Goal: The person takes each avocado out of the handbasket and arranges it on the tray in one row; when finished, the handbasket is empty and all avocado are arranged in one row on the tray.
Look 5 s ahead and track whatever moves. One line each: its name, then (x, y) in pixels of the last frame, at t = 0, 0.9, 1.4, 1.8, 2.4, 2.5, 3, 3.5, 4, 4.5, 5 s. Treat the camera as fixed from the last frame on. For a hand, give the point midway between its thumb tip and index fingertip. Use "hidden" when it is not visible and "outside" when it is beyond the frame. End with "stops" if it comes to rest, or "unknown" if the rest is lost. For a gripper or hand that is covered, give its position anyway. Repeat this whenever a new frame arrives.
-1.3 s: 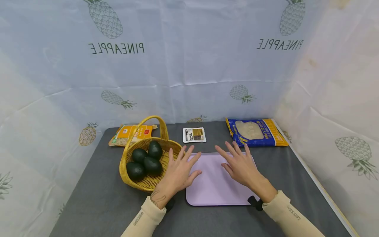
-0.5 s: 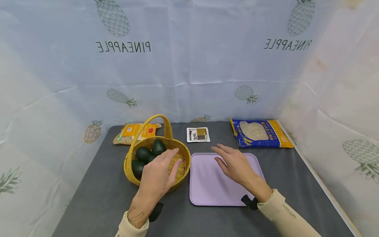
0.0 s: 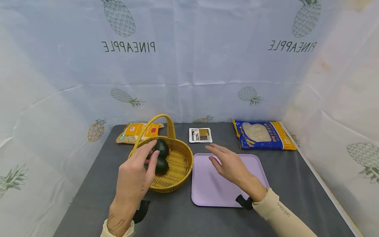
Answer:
dark green avocado: (161, 166) (161, 166) (161, 166) (161, 166) (161, 166) (161, 166) (161, 166) (156, 162) (157, 163) (160, 162) (170, 157)
left hand: (156, 149) (135, 148) (135, 150) stops
right hand: (207, 154) (185, 153) (174, 155) (167, 155) (158, 155) (157, 156) (153, 161) (151, 164) (153, 166) (157, 164) (168, 156)

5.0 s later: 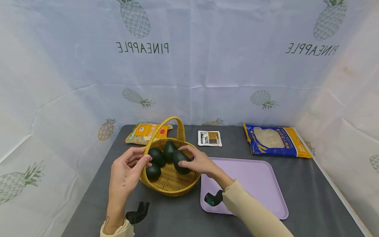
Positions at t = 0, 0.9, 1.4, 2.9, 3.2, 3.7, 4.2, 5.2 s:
dark green avocado: (182, 162) (207, 162) (211, 171) (207, 180) (207, 181) (206, 182) (197, 185) (197, 185)
right hand: (177, 159) (205, 157) (211, 166) (206, 174) (207, 174) (207, 173) (209, 168) (185, 151)

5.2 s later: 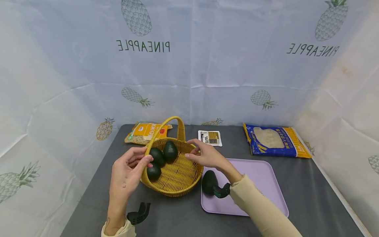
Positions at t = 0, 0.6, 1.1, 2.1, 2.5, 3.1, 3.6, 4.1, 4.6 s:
right hand: (186, 151) (176, 146) (168, 144) (165, 148) (165, 150) (163, 153) (164, 156) (165, 158) (167, 153)

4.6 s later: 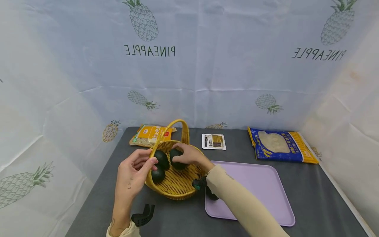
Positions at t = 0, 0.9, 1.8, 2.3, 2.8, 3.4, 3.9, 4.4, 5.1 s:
dark green avocado: (178, 158) (188, 156) (207, 157) (220, 166) (229, 176) (231, 187) (231, 189) (232, 190) (228, 186)
right hand: (171, 155) (183, 151) (204, 151) (217, 159) (227, 170) (227, 181) (228, 181) (229, 180) (226, 171)

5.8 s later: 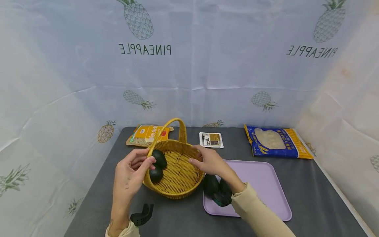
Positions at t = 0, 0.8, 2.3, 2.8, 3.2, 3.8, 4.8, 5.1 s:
right hand: (189, 156) (168, 161) (157, 162) (156, 161) (159, 159) (163, 152) (159, 153) (158, 159)

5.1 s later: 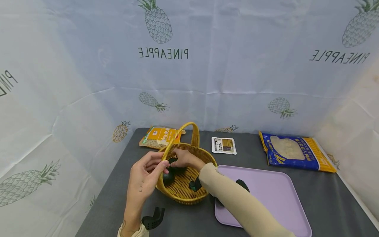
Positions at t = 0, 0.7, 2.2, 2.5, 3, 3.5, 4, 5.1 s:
dark green avocado: (176, 167) (177, 166) (183, 156) (189, 157) (208, 157) (226, 158) (240, 164) (262, 197)
right hand: (170, 162) (170, 166) (176, 153) (183, 153) (203, 153) (222, 153) (238, 159) (261, 191)

